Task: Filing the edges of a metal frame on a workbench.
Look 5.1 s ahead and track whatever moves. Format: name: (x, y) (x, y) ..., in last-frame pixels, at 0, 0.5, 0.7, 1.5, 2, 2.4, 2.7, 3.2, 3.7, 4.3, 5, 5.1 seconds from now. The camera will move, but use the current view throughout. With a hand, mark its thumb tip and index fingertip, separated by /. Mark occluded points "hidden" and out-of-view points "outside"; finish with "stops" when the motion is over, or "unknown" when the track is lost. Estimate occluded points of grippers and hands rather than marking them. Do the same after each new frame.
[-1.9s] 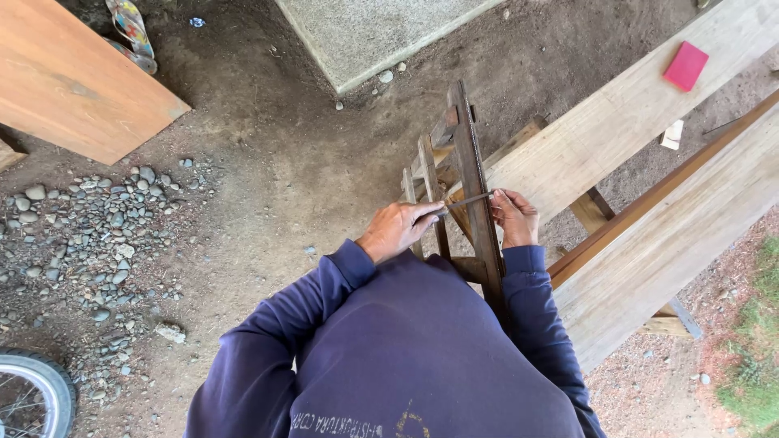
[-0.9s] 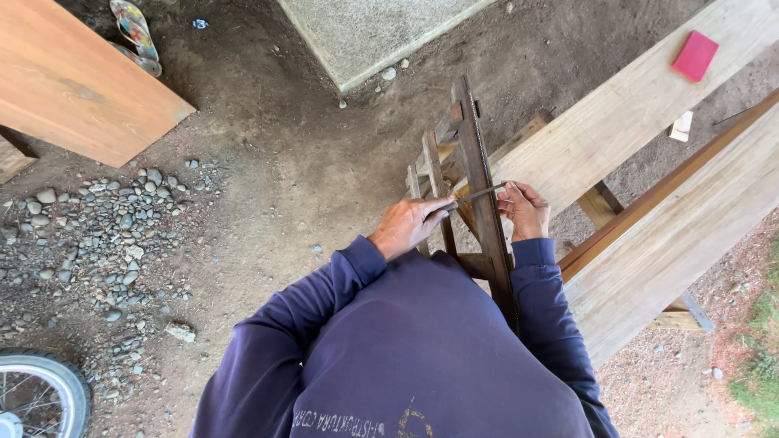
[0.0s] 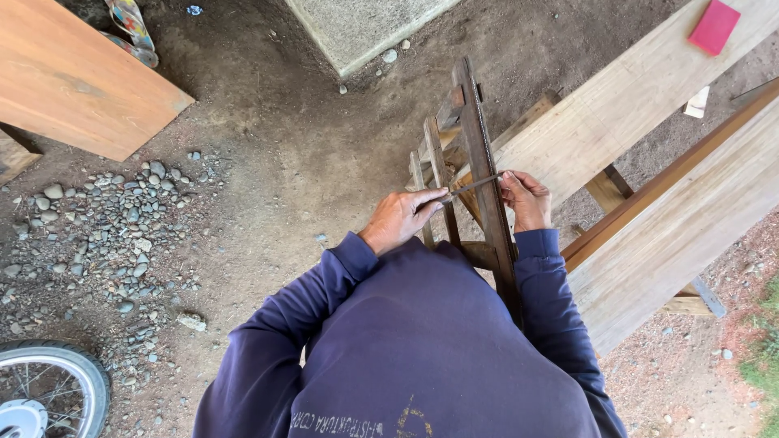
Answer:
thin metal hand file: (464, 189) (463, 188) (463, 190) (465, 190) (486, 177) (465, 191) (464, 192) (495, 181) (461, 188) (466, 195) (490, 188) (482, 192)
left hand: (439, 207)/(445, 194) (439, 206)/(444, 192) (438, 207)/(443, 193) (442, 209)/(449, 190) (461, 195)/(469, 183) (438, 213)/(447, 195) (439, 215)/(447, 194) (472, 199)/(478, 185) (437, 210)/(444, 189) (437, 217)/(446, 198) (461, 213)/(477, 190) (453, 217)/(468, 194)
right hand: (507, 175)/(504, 171) (505, 176)/(503, 172) (504, 175)/(502, 174) (504, 173)/(500, 174) (528, 160)/(526, 160) (505, 176)/(501, 175) (502, 175)/(498, 175) (535, 164)/(533, 165) (501, 172)/(498, 170) (495, 181)/(494, 179) (524, 173)/(522, 169) (515, 178)/(513, 173)

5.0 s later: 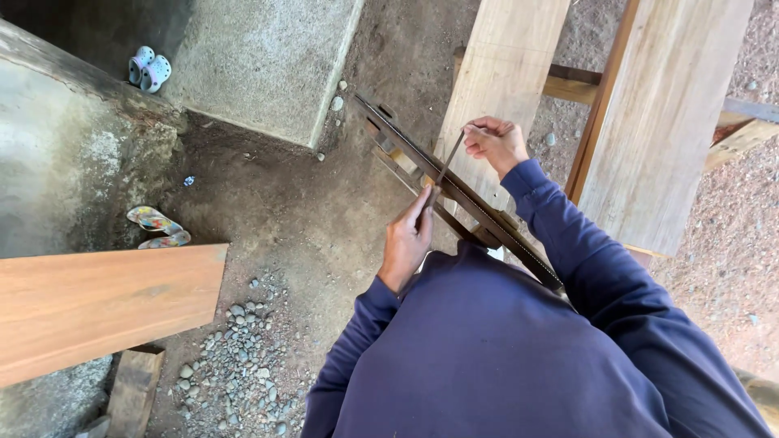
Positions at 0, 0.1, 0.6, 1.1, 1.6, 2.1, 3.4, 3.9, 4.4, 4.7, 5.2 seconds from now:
thin metal hand file: (444, 169) (439, 179) (433, 195) (432, 195) (431, 195) (437, 187) (433, 193) (439, 177) (430, 196) (440, 179) (435, 183)
left hand: (430, 211)/(428, 184) (424, 221)/(421, 195) (417, 238)/(414, 213) (420, 237)/(416, 211) (418, 236)/(415, 212) (424, 228)/(422, 204) (419, 233)/(416, 208) (424, 217)/(421, 193) (415, 237)/(412, 212) (428, 217)/(425, 193) (418, 220)/(418, 197)
right hand: (467, 130)/(464, 127) (462, 141)/(459, 138) (451, 160)/(450, 163) (451, 160)/(449, 158) (450, 159)/(449, 159) (457, 152)/(453, 153) (453, 159)/(450, 159) (459, 141)/(459, 142) (449, 162)/(447, 163) (462, 144)/(460, 145) (457, 147)/(455, 148)

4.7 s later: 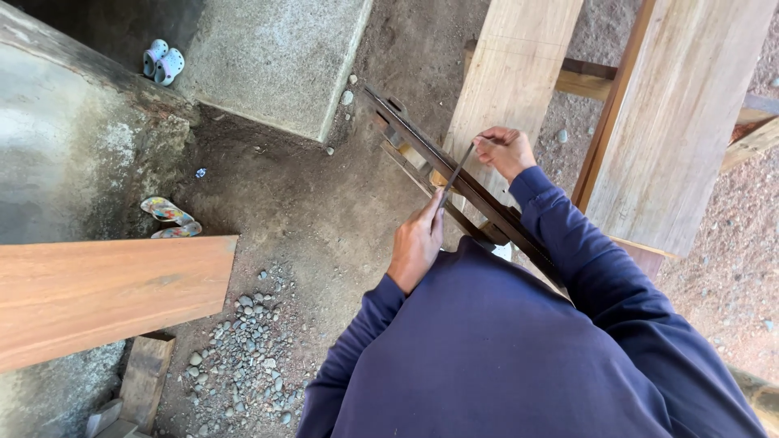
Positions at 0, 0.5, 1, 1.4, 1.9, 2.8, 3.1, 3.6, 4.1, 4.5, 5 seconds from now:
thin metal hand file: (454, 175) (449, 179) (441, 194) (443, 190) (440, 189) (449, 177) (443, 181) (440, 193) (441, 188) (441, 186) (452, 163)
left hand: (442, 212)/(438, 189) (431, 216)/(432, 192) (426, 231)/(425, 209) (427, 228)/(425, 206) (427, 228)/(425, 200) (434, 216)/(433, 190) (427, 220)/(426, 197) (427, 233)/(425, 207) (425, 228)/(424, 203) (426, 225)/(426, 199) (437, 201)/(438, 177)
right hand: (476, 140)/(474, 140) (471, 143)/(469, 144) (464, 161)/(462, 162) (464, 158)/(461, 158) (462, 152)/(462, 153) (470, 139)/(470, 139) (464, 143)/(464, 143) (460, 156)/(460, 156) (461, 152)/(461, 151) (461, 149)/(461, 150) (475, 125)/(476, 124)

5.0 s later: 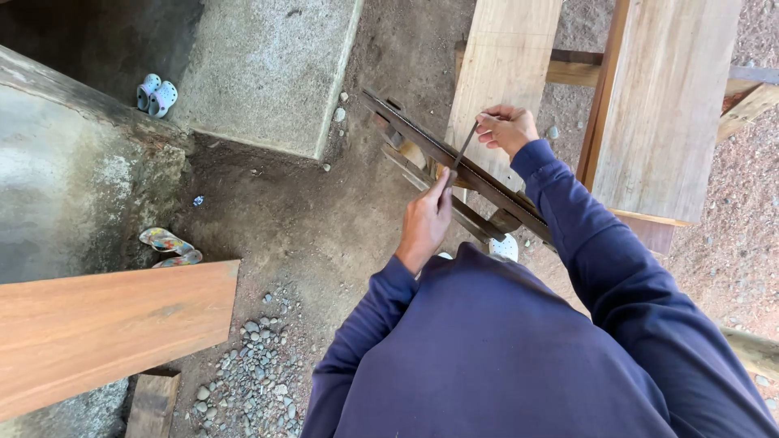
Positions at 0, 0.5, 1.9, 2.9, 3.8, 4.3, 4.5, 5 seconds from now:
thin metal hand file: (460, 155) (449, 181) (454, 175) (451, 176) (463, 158) (456, 167) stops
left hand: (449, 190)/(448, 166) (438, 218)/(434, 194) (441, 212)/(438, 188) (438, 213)/(436, 190) (453, 197)/(449, 170) (444, 205)/(444, 182) stops
right hand: (479, 116)/(479, 116) (467, 145)/(466, 145) (472, 139)/(471, 140) (469, 141)/(468, 141) (480, 120)/(481, 122) (475, 128)/(477, 131) (473, 133)/(474, 134) (471, 132)/(471, 132)

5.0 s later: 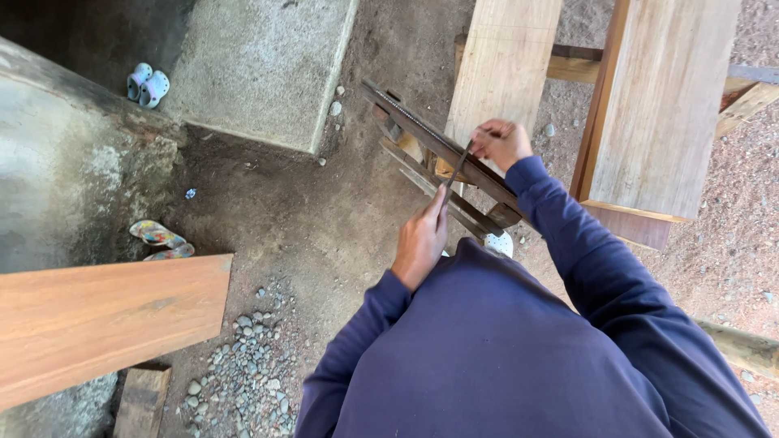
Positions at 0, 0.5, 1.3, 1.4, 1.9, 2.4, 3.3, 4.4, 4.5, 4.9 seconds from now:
thin metal hand file: (455, 172) (459, 162) (451, 178) (459, 163) (456, 162) (455, 174) (456, 158) (467, 145) (467, 145) (455, 165)
left hand: (446, 211)/(442, 183) (447, 198)/(445, 175) (440, 218)/(436, 193) (446, 203)/(444, 180) (442, 197)/(440, 176) (442, 214)/(441, 189) (441, 195)/(442, 173) (454, 178)/(454, 156) (451, 178)/(450, 157) (439, 200)/(437, 180)
right hand: (471, 133)/(471, 134) (478, 124)/(479, 126) (468, 144)/(468, 143) (478, 128)/(474, 127) (475, 122)/(476, 125) (471, 136)/(473, 139) (478, 121)/(477, 122) (490, 111)/(491, 113) (490, 109)/(490, 112) (477, 131)/(478, 132)

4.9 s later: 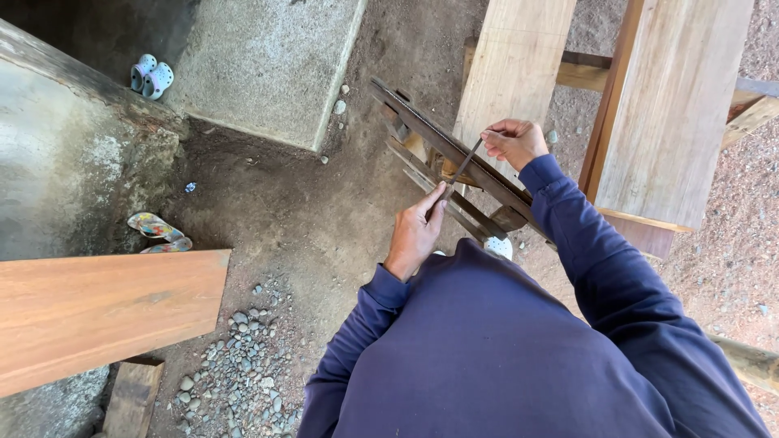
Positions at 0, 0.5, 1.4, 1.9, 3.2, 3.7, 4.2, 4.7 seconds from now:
thin metal hand file: (461, 168) (460, 175) (461, 177) (462, 177) (450, 156) (455, 160) (460, 175) (463, 170)
right hand: (484, 134)/(485, 135) (482, 143)/(481, 142) (478, 143)/(479, 144) (480, 140)/(481, 142) (468, 152)/(472, 147) (470, 151)/(474, 148) (485, 140)/(478, 139) (497, 158)/(503, 134)

